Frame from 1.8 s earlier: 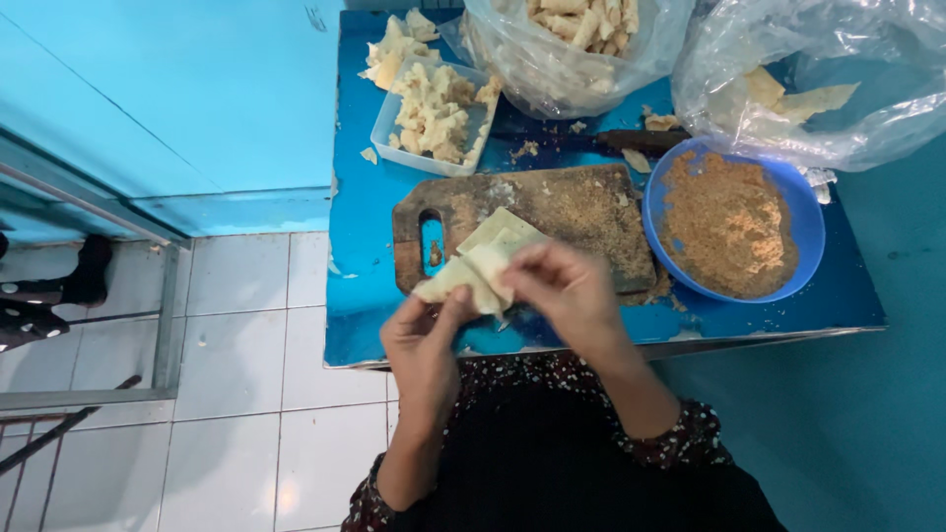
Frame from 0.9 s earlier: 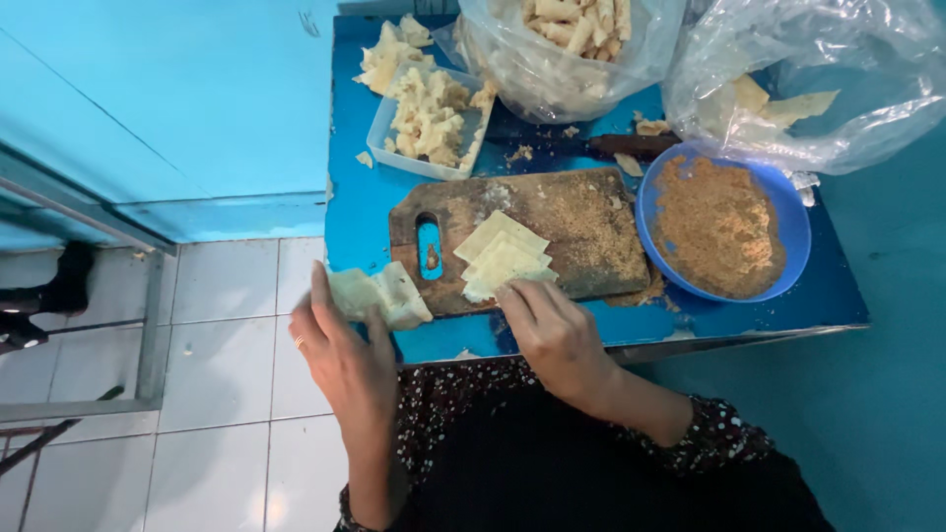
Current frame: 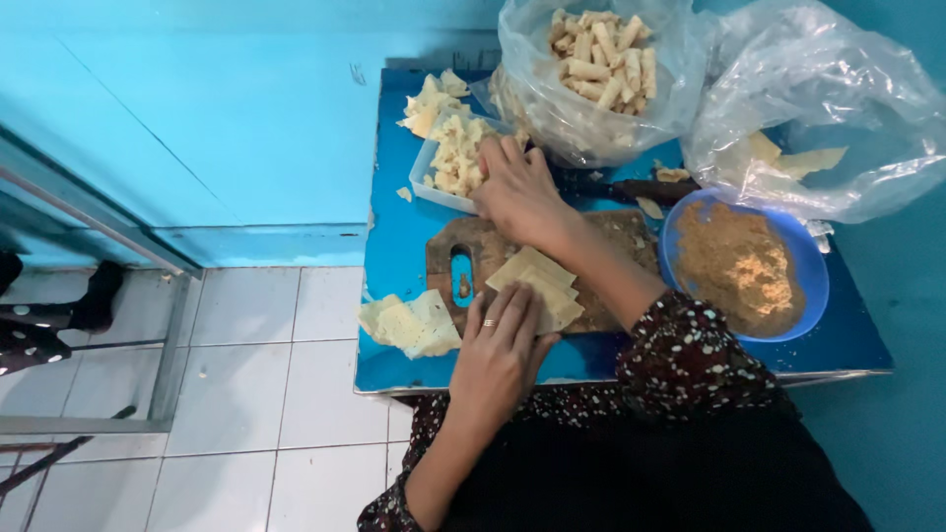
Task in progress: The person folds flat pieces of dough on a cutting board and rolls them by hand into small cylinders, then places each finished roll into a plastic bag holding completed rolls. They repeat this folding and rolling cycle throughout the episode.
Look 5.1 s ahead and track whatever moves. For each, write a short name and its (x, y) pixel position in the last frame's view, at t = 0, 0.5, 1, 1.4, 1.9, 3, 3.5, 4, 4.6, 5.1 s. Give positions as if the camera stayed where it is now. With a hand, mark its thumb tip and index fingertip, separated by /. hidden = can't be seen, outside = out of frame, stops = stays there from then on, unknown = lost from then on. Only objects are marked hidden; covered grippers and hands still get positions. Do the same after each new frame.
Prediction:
pale dough wrapper: (547, 303) (547, 303) (547, 303) (547, 303) (547, 303) (547, 303) (525, 290) (547, 298) (533, 299) (532, 306)
left hand: (554, 337)/(534, 294) (547, 337)/(520, 298) (544, 337)/(516, 302) (543, 335)/(515, 300) (525, 339)/(499, 299) (482, 335)/(464, 315) (490, 327)/(483, 324) (521, 322)/(516, 313) (516, 328)/(514, 313) (521, 326)/(504, 315)
right hand: (490, 213)/(489, 210) (509, 238)/(518, 213) (568, 275)/(515, 249) (560, 255)/(511, 236) (509, 236)/(498, 221) (690, 292)/(700, 257) (531, 331)/(519, 298) (562, 316)/(571, 303) (546, 324)/(545, 306) (536, 324)/(537, 310)

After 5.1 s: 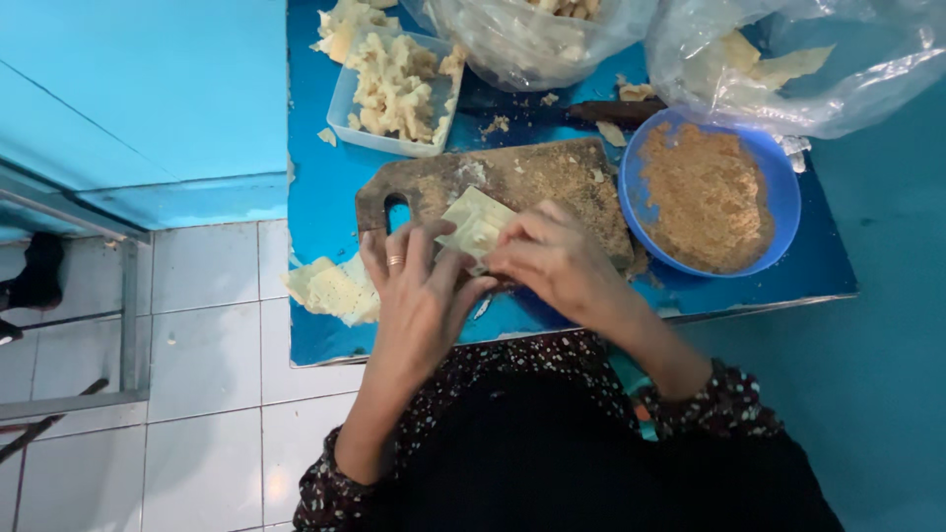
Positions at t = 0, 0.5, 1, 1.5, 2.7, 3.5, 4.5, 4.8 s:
pale dough wrapper: (479, 263) (480, 259) (483, 248) (478, 236) hidden hidden hidden hidden
pale dough wrapper: (476, 229) (476, 229) (476, 229) (476, 229) (476, 229) (476, 229) (490, 240) (492, 244)
left hand: (481, 277)/(462, 267) (471, 265)/(463, 259) (473, 258)/(466, 249) (467, 253)/(469, 242) (463, 253)/(446, 227) (435, 263)/(422, 253) (474, 255)/(473, 240) (476, 249)/(475, 231)
right hand: (496, 273)/(497, 258) (498, 273)/(493, 254) (489, 247)/(494, 227) (489, 237)/(494, 220) unknown

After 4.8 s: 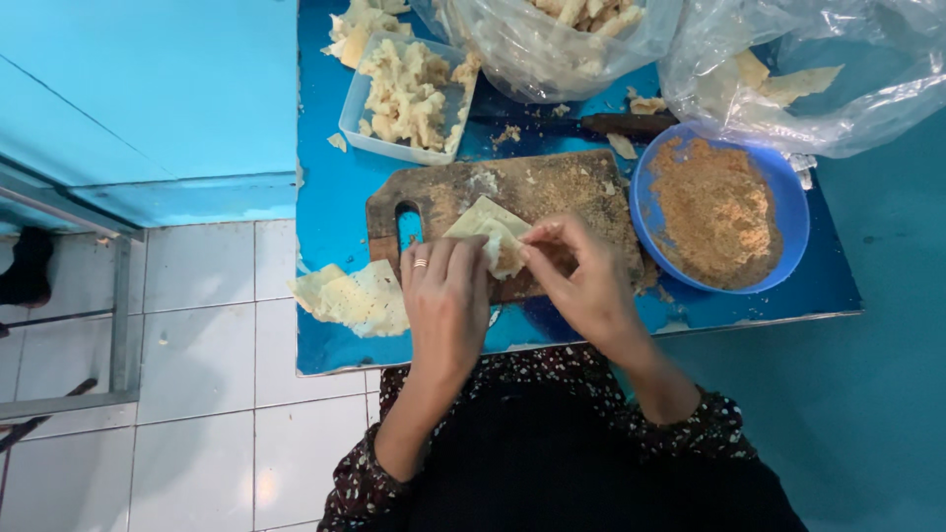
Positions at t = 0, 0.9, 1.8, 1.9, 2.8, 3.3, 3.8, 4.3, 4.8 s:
pale dough wrapper: (501, 254) (488, 240) (491, 227) (489, 224) (482, 218) hidden hidden hidden hidden
left hand: (482, 258)/(482, 240) (480, 250)/(468, 242) (481, 238)/(477, 228) (479, 239)/(478, 226) (454, 241)/(438, 235) (454, 238)/(442, 210) (435, 237)/(435, 211) (439, 241)/(436, 226) (441, 235)/(443, 221)
right hand: (525, 250)/(532, 236) (500, 246)/(501, 232) (500, 247)/(503, 227) (504, 242)/(503, 225) (483, 215)/(495, 190) outside (690, 266)/(642, 237) (654, 230)/(663, 200) (497, 236)/(485, 203)

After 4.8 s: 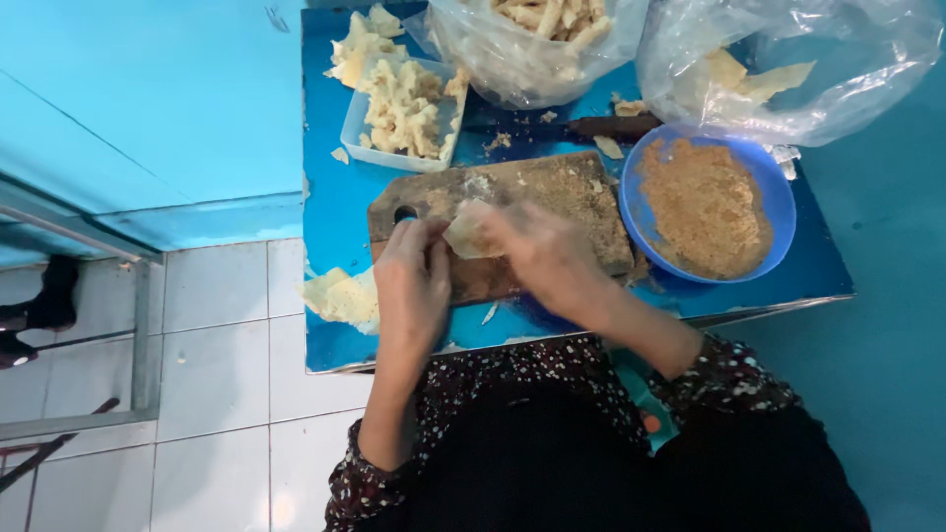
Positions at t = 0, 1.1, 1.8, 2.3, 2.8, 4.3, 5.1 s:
pale dough wrapper: (471, 232) (481, 225) (482, 219) (482, 224) (485, 216) hidden hidden
speckled dough wrapper: (359, 299) (359, 299) (359, 299) (359, 299) (359, 299) (384, 299) (487, 276)
left hand: (442, 238)/(443, 225) (464, 254)/(463, 243) (464, 232)/(461, 224) (473, 237)/(466, 229) (471, 225)/(466, 218) (377, 287)/(363, 281) (470, 264)/(457, 245)
right hand: (495, 237)/(482, 206) (503, 259)/(495, 235) (501, 234)/(501, 219) (497, 237)/(499, 222) (498, 226)/(504, 211) (525, 58)/outside (495, 261)/(490, 198)

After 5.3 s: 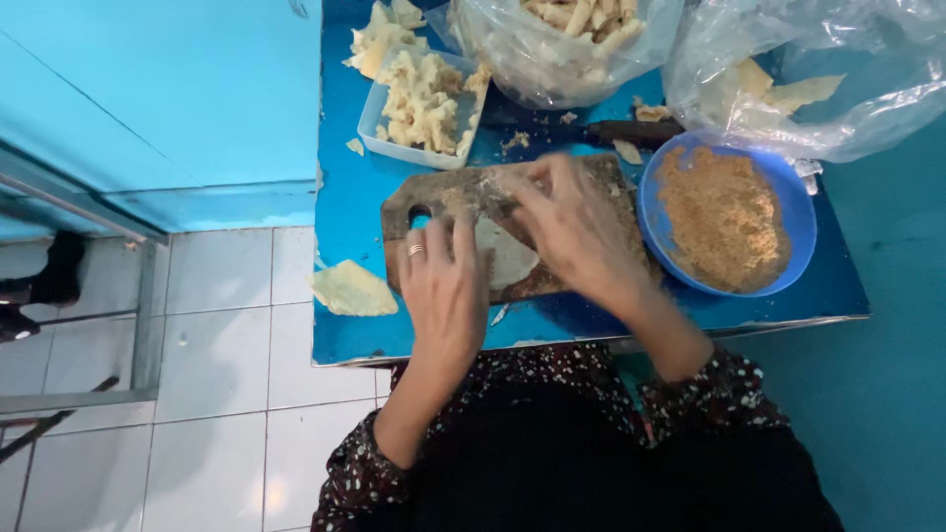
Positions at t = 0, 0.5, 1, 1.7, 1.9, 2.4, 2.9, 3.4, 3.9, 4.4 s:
left hand: (487, 249)/(468, 212) (507, 281)/(488, 256) (517, 286)/(492, 259) (453, 276)/(444, 252) (426, 286)/(414, 268) (448, 275)/(428, 266) (456, 272)/(445, 275) (478, 272)/(472, 272) (471, 265)/(477, 248) (464, 287)/(470, 269)
right hand: (520, 216)/(505, 177) (533, 198)/(489, 181) (517, 252)/(474, 209) (671, 236)/(624, 182) (697, 258)/(633, 208) (669, 227)/(682, 169) (492, 280)/(475, 242) (527, 263)/(537, 250) (532, 261)/(525, 245) (506, 282)/(494, 259)

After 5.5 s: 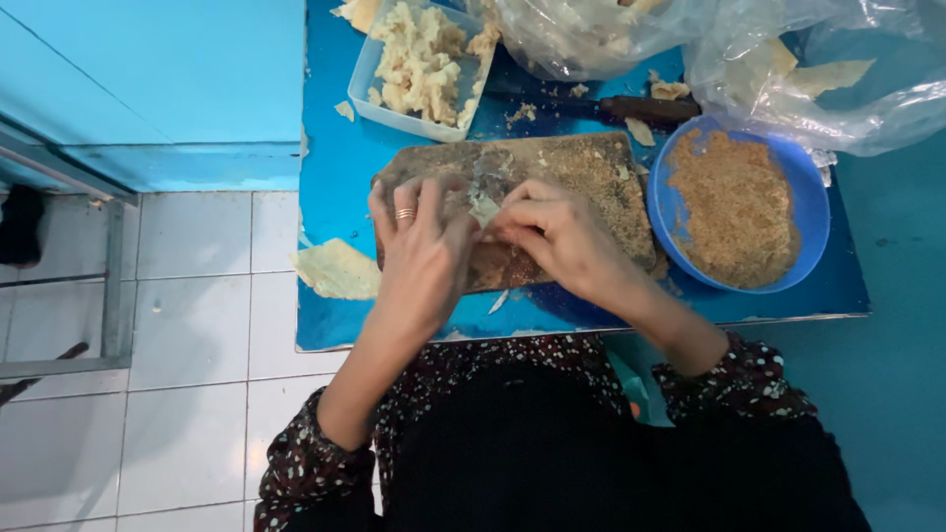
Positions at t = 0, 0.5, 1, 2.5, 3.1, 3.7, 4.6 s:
pale dough wrapper: (337, 269) (337, 269) (337, 269) (352, 266) (472, 243) (470, 232) (470, 232)
left hand: (474, 236)/(468, 229) (479, 236)/(468, 227) (458, 223)/(468, 189) (344, 267)/(329, 254) (458, 250)/(440, 195) (497, 275)/(478, 253) (490, 284)/(475, 261)
right hand: (502, 235)/(494, 223) (499, 231)/(496, 218) (489, 216)/(496, 201) outside (490, 246)/(482, 177) (463, 133)/(442, 117) (483, 237)/(445, 192)

